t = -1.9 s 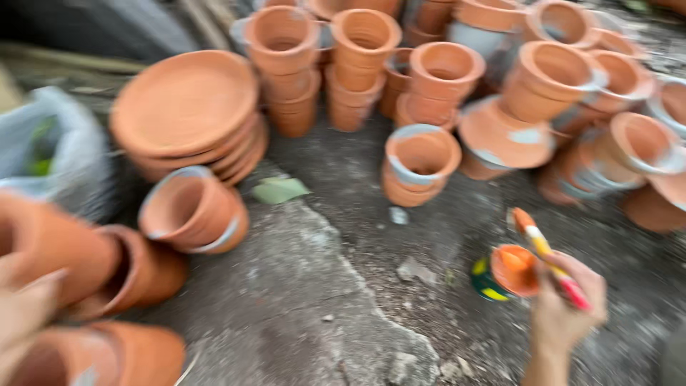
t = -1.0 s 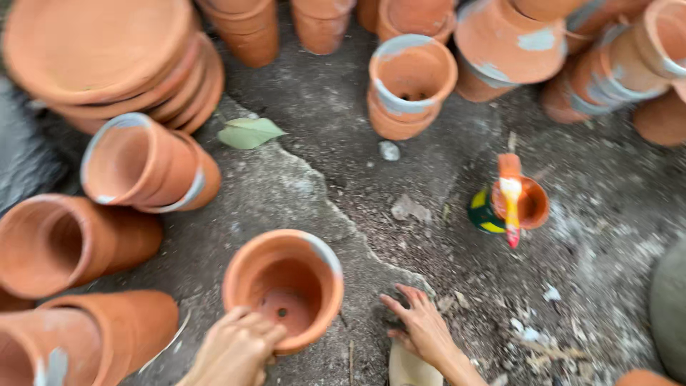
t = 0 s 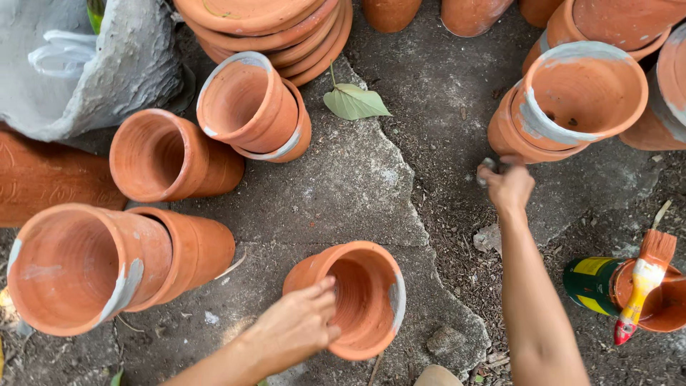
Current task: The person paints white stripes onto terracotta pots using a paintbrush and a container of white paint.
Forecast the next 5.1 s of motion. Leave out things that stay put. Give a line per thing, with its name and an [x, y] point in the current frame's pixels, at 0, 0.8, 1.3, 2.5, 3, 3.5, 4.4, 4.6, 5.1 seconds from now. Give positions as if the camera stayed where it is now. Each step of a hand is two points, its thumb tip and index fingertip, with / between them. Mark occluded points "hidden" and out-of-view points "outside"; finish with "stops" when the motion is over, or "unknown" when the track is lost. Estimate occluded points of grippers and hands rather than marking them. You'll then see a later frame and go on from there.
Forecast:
terracotta pot with grey-patched rim: [348, 298] [343, 281] [340, 287] [343, 281] [343, 279] [342, 280] [339, 280] [338, 288] [325, 272]
small round grey stone: [488, 170] [366, 323] [372, 307] hidden hidden hidden [364, 334] [374, 321] [334, 325]
left hand: [317, 332]/[319, 332] [341, 279]/[349, 229] [370, 291]/[376, 246] [388, 302]/[394, 262] [388, 304]/[395, 264] [387, 301]/[393, 263] [368, 279]/[376, 243] [328, 271]/[348, 237] [287, 258]/[304, 220]
right hand: [487, 171]/[505, 160] [407, 321]/[400, 296] [433, 319]/[395, 296] [419, 344]/[406, 329] [405, 352]/[395, 339] [417, 346]/[400, 329] [408, 332]/[397, 306] [404, 328]/[398, 297] [371, 322]/[368, 295]

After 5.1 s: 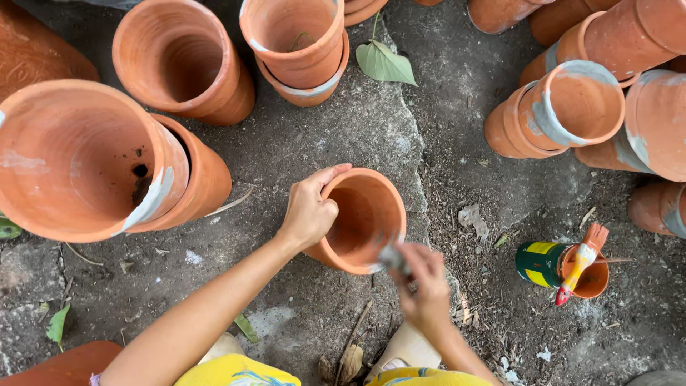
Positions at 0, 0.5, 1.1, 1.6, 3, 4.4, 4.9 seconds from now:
terracotta pot with grey-patched rim: [356, 221] [327, 199] [305, 194] [301, 190] [305, 219] stops
small round grey stone: [393, 259] [432, 206] [370, 186] [351, 199] [372, 265] stops
left hand: [324, 202]/[346, 166] [287, 180]/[297, 144] [256, 176]/[261, 147] [255, 177]/[258, 148] [257, 166]/[260, 141] [319, 265]/[306, 254] [257, 248]/[267, 238]
right hand: [393, 272]/[398, 245] [424, 213]/[428, 192] [362, 197]/[373, 177] [349, 202]/[365, 177] [324, 357]/[313, 333] [440, 254]/[458, 234] [492, 270]/[507, 258]

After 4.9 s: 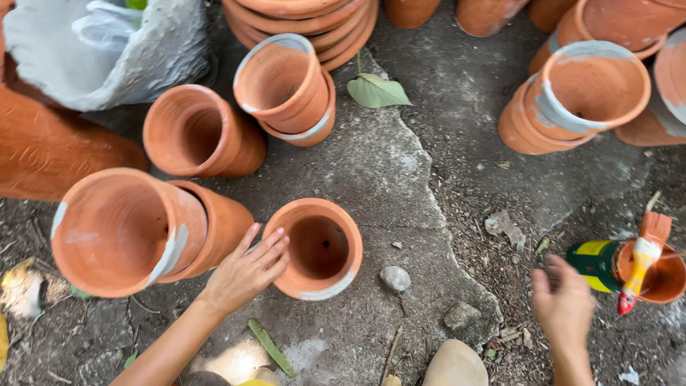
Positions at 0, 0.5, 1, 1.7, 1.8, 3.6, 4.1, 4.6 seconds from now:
terracotta pot with grey-patched rim: [313, 248] [344, 217] [403, 193] [380, 204] [380, 203] hidden hidden [404, 182]
paintbrush with yellow and red handle: [643, 262] [641, 274] [645, 266] outside outside outside outside [596, 320]
left hand: [275, 274]/[283, 265] [346, 214]/[339, 217] [405, 203]/[391, 193] [376, 198]/[378, 180] [377, 198]/[379, 180] unknown
right hand: [533, 274]/[550, 260] [647, 306]/[616, 303] [652, 292]/[640, 292] outside outside outside outside [630, 329]/[607, 319]

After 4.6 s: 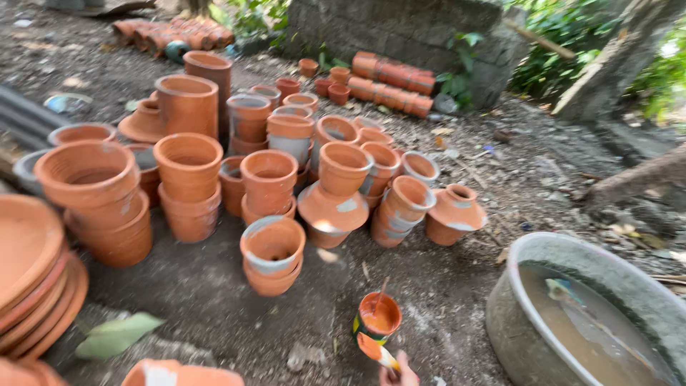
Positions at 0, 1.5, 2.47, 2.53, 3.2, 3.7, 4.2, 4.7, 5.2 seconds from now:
terracotta pot with grey-patched rim: [180, 374] outside outside outside outside outside outside outside outside
paintbrush with yellow and red handle: [384, 357] outside [224, 341] [233, 324] [213, 356] [214, 354] [233, 334] [246, 355] outside
left hand: [173, 353]/[179, 358] [124, 362]/[149, 375] [97, 373]/[148, 385] [99, 373]/[146, 385] [102, 375]/[139, 375] [92, 385]/outside outside outside outside
right hand: [404, 345]/[394, 349] outside [220, 351]/[227, 336] [226, 329]/[235, 318] [207, 360]/[208, 353] [210, 355]/[211, 348] [234, 331]/[242, 321] [249, 347]/[253, 339] outside

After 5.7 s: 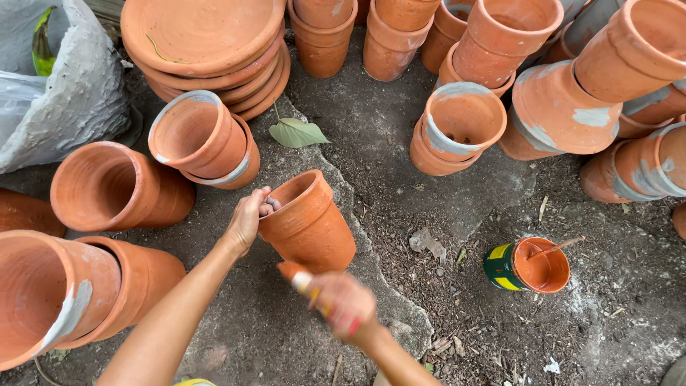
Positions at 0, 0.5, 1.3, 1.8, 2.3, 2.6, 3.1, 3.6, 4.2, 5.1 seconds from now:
terracotta pot with grey-patched rim: [309, 221] [310, 220] [323, 213] [320, 212] [320, 213] [319, 212] [319, 212] [316, 213] [330, 220] [311, 217]
paintbrush with yellow and red handle: [314, 293] [296, 288] [378, 210] [390, 225] [395, 249] [354, 293] [356, 265] [349, 240] [635, 295] [540, 262]
left hand: [265, 186]/[276, 209] [263, 185]/[279, 205] [281, 175]/[305, 188] [283, 175]/[306, 184] [287, 175]/[303, 184] [285, 174]/[305, 183] [290, 178]/[305, 189] [297, 180]/[316, 188] [327, 247]/[336, 225] [309, 229]/[317, 207]
right hand: [332, 298]/[321, 304] [311, 284]/[303, 287] [370, 219]/[375, 212] [380, 231]/[388, 226] [391, 250]/[398, 246] [356, 301]/[356, 301] [373, 258]/[361, 246] [352, 243]/[350, 240] [629, 284]/[651, 287] [535, 263]/[540, 263]

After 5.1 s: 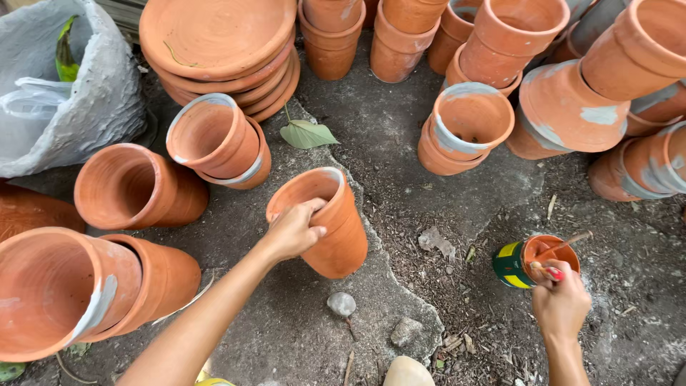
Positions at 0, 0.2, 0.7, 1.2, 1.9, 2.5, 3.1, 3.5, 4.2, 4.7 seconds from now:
terracotta pot with grey-patched rim: [322, 221] [320, 222] [318, 215] [325, 214] [327, 207] [330, 208] [325, 220] [325, 222] [321, 221] [328, 218]
paintbrush with yellow and red handle: [547, 268] [550, 274] [603, 327] [460, 282] [334, 299] [328, 271] [377, 218] [308, 285] [341, 244] [318, 278]
left hand: [320, 232]/[327, 211] [323, 230]/[328, 201] [294, 207]/[305, 191] [303, 199]/[308, 180] [304, 191]/[307, 176] [315, 201]/[319, 182] [286, 188]/[298, 214] [276, 192]/[289, 221] [276, 190]/[281, 219] [278, 191]/[290, 209]
right hand: [542, 270]/[547, 269] [541, 271]/[554, 274] [625, 324]/[613, 318] [458, 283]/[469, 278] [340, 293]/[337, 288] [326, 267]/[326, 270] [358, 224]/[367, 219] [302, 288]/[305, 286] [326, 250]/[332, 242] [322, 266]/[322, 267]

